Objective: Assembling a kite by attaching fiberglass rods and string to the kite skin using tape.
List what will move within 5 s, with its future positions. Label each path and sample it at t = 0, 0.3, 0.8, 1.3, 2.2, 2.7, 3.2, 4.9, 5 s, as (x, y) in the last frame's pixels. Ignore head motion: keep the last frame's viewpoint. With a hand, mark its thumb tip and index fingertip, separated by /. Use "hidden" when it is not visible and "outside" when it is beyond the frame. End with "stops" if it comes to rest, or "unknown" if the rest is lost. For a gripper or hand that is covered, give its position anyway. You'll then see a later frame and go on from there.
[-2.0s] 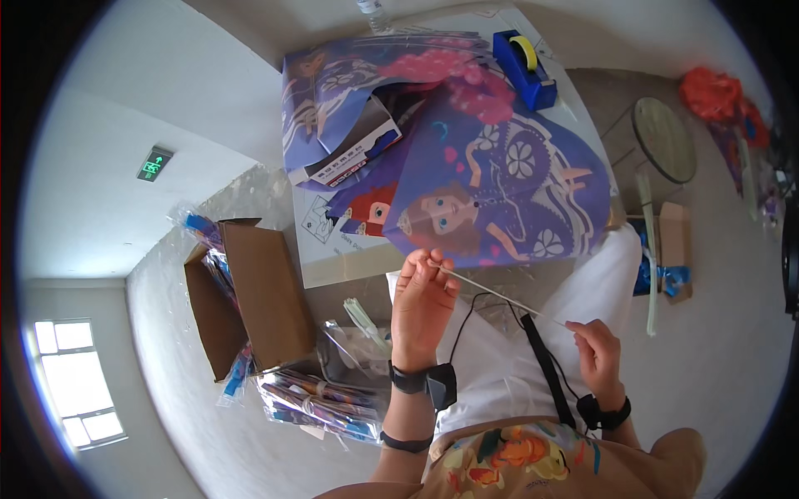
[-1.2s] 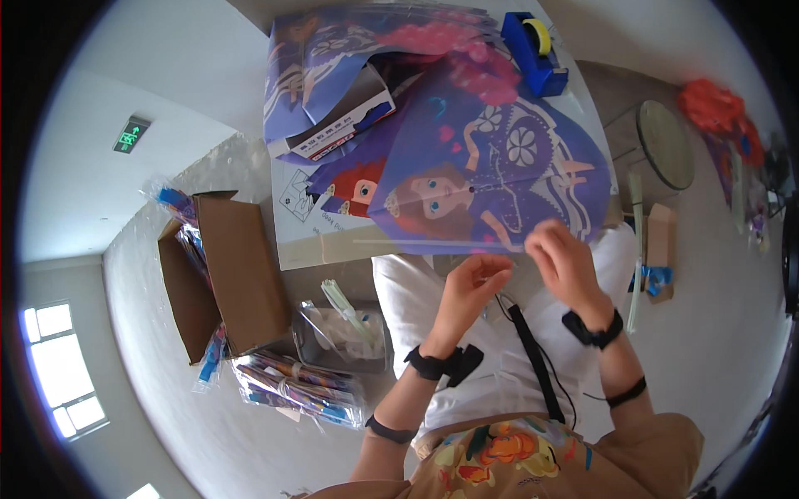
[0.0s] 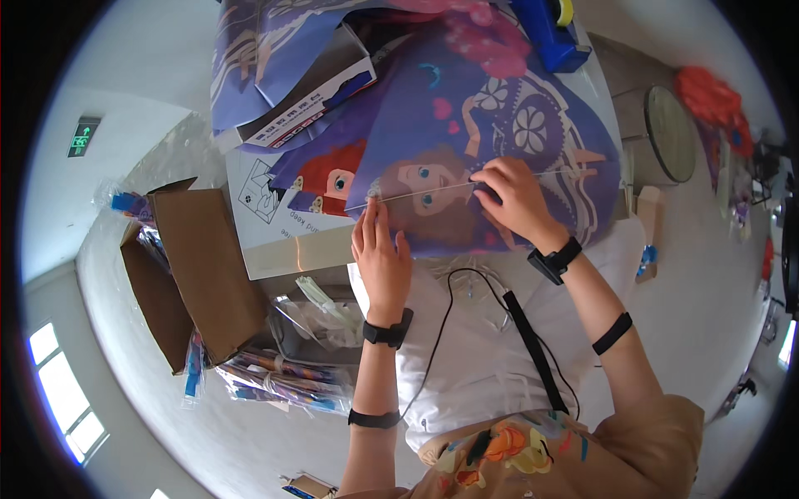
thin fiberglass spine rod: (469, 183) (465, 184) (476, 181) (463, 183) (469, 181) (473, 181) (466, 182) (487, 179) (487, 179)
left hand: (397, 235)/(383, 203) (397, 234)/(383, 204) (397, 236)/(384, 205) (393, 236)/(381, 205) (393, 237)/(381, 206) (398, 238)/(385, 209) (391, 239)/(378, 208) (385, 226)/(368, 185) (389, 226)/(370, 185)
right hand: (486, 187)/(485, 180) (475, 183)/(476, 182) (481, 183)/(480, 177) (471, 183)/(472, 182) (489, 181)/(486, 182) (493, 178)/(491, 181) (488, 181)/(482, 183) (588, 174)/(596, 154) (591, 169)/(601, 148)

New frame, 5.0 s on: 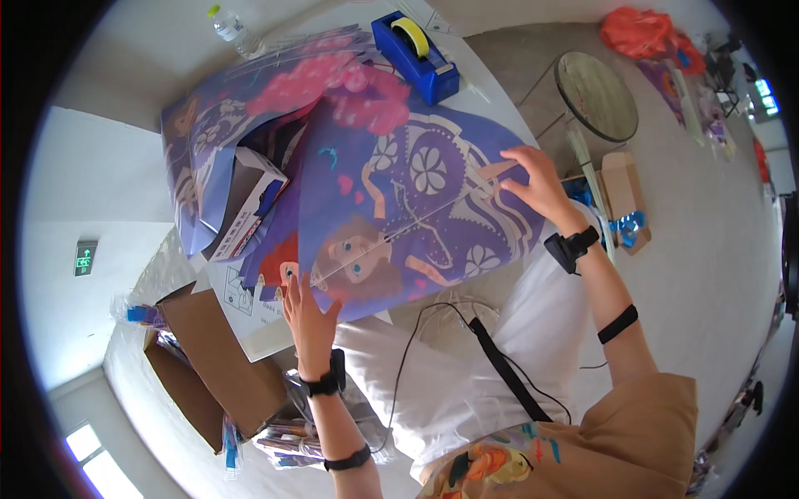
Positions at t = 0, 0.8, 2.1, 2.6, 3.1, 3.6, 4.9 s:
left hand: (335, 296)/(309, 269) (430, 89)/(441, 85) (443, 84)/(440, 86) (229, 253)/(232, 244) (269, 309)/(269, 306) (289, 300)/(290, 301) (294, 295)/(295, 299)
right hand: (506, 179)/(507, 154) (432, 52)/(430, 61) (585, 307)/(585, 313) (592, 244)/(592, 240) (506, 178)/(509, 176) (505, 172)/(506, 165) (501, 171)/(508, 158)

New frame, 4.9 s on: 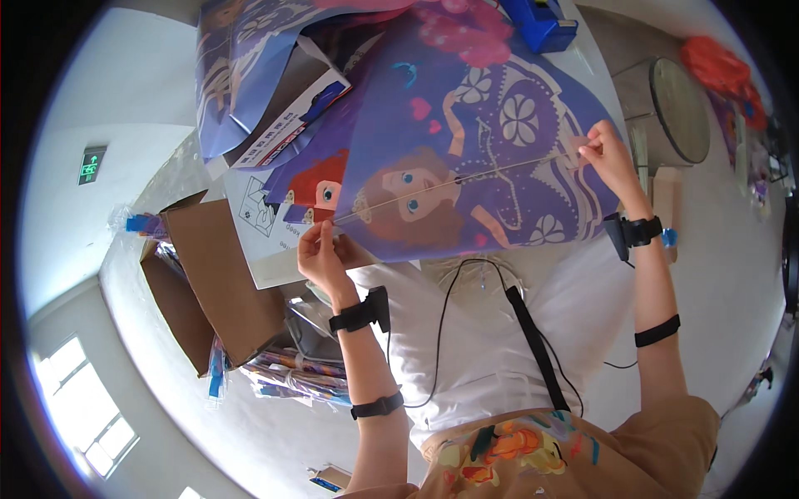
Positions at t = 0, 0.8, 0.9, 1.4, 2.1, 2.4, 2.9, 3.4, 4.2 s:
purple princess kite skin: (474, 155) (474, 155) (474, 155) (474, 155) (474, 155) (474, 155) (470, 158) (408, 292) (440, 234)
left hand: (324, 222)/(324, 225) (333, 217)/(330, 221) (329, 218)/(327, 222) (330, 218)/(327, 223) (331, 220)/(329, 225) (332, 218)/(330, 222) (339, 226)/(326, 232) (340, 437)/(246, 420) (520, 410)/(511, 410)
right hand: (581, 145)/(593, 136) (583, 145)/(595, 135) (580, 143)/(592, 135) (582, 147)/(598, 144) (475, 161)/(466, 153) (402, 178)/(386, 173) (598, 142)/(598, 124) (382, 461)/(270, 420) (538, 372)/(538, 370)

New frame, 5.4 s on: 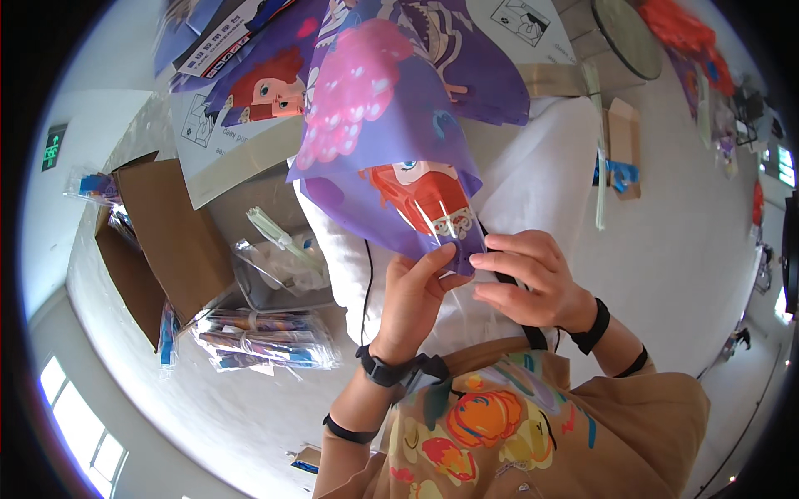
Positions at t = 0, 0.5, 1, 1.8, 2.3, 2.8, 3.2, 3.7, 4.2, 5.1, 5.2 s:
purple princess kite skin: (385, 137) (383, 137) (368, 114) (370, 106) (367, 110) (374, 106) (378, 111) (380, 113) (369, 96) (374, 104) (374, 104)
left hand: (441, 246)/(450, 225) (444, 246)/(452, 226) (462, 256)/(454, 231) (452, 237)/(446, 221) (453, 234)/(449, 218) (443, 202)/(450, 190) (445, 205)/(453, 195) (466, 208)/(465, 198) (439, 190)/(432, 182) (451, 196)/(443, 190) (451, 195)/(444, 191)
right hand: (487, 288)/(489, 288) (480, 264)/(484, 258) (505, 139)/(517, 93) outside outside (486, 181)/(485, 160) (479, 213)/(503, 199) (480, 216)/(501, 207) (506, 230)/(502, 237) (489, 208)/(480, 243) (492, 206)/(481, 243)

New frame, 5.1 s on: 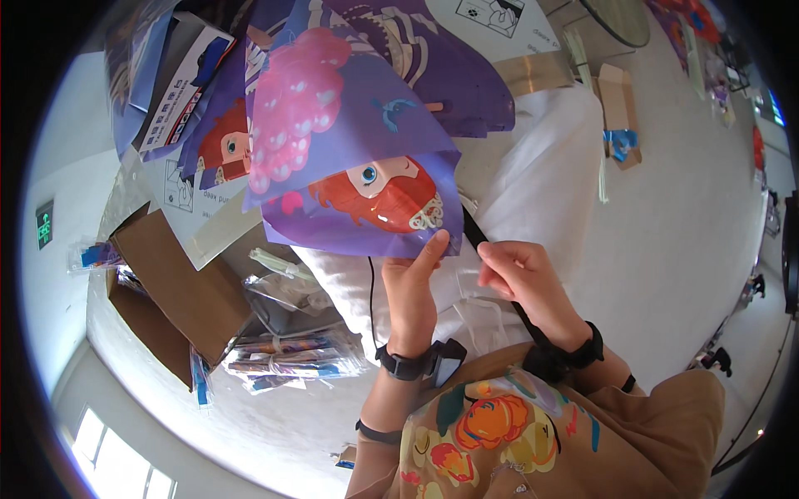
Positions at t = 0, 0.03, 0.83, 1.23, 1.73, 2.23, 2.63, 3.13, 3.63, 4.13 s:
purple princess kite skin: (347, 135) (347, 135) (357, 140) (355, 135) (381, 183) (334, 296) (293, 65) (377, 53) (381, 78) (383, 80)
thin fiberglass spine rod: hidden hidden hidden hidden hidden hidden hidden (359, 40) (370, 66) (374, 72)
long strip of clear tape: hidden hidden hidden hidden hidden hidden hidden (342, 24) (356, 49) (367, 53)
left hand: (442, 232)/(433, 225) (441, 232)/(434, 226) (453, 239)/(448, 232) (448, 242)/(445, 233) (463, 375)/(432, 320) outside/(132, 455) (100, 51)/(113, 58) (284, 40)/(260, 14) (289, 94)/(260, 62) (270, 240)/(263, 245)
right hand: (481, 244)/(476, 278) (484, 243)/(478, 278) (472, 242)/(465, 266) (465, 250)/(467, 258) (478, 141)/(527, 75) (529, 308)/(518, 315) (607, 44)/(570, 49) outside (430, 67)/(431, 25) (422, 80)/(432, 29)

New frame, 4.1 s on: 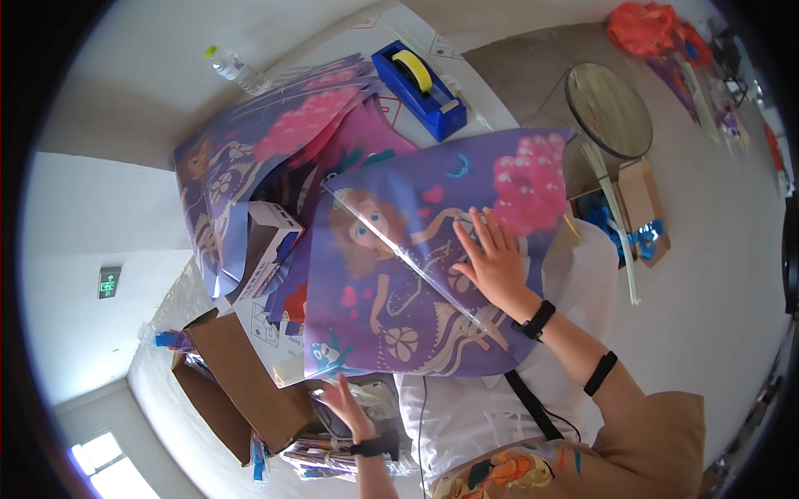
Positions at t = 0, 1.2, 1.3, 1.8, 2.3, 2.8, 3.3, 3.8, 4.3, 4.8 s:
purple princess kite skin: (427, 272) (400, 278) stops
thin fiberglass spine rod: (419, 269) (399, 275) stops
long strip of clear tape: (412, 263) (383, 277) (383, 277) (383, 277) (383, 277) hidden hidden hidden hidden hidden
white fiberglass rod: hidden hidden hidden (497, 125) (513, 191) (422, 352) (392, 353) (419, 313) (458, 317) (469, 322)
left hand: (343, 374)/(336, 375) (161, 441)/(207, 431) (165, 417)/(204, 440) (182, 430)/(211, 473) outside (398, 374)/(404, 344) (390, 368)/(405, 359) (322, 281)/(297, 263) (279, 247)/(277, 247) (302, 206)/(301, 184)
right hand: (457, 264)/(461, 222) (489, 111)/(501, 100) (489, 111)/(502, 99) (492, 113)/(499, 118) (560, 265)/(558, 268) (535, 408)/(532, 403) (460, 389)/(463, 390) (474, 362)/(479, 365) (504, 356)/(507, 358) (509, 360)/(510, 361)

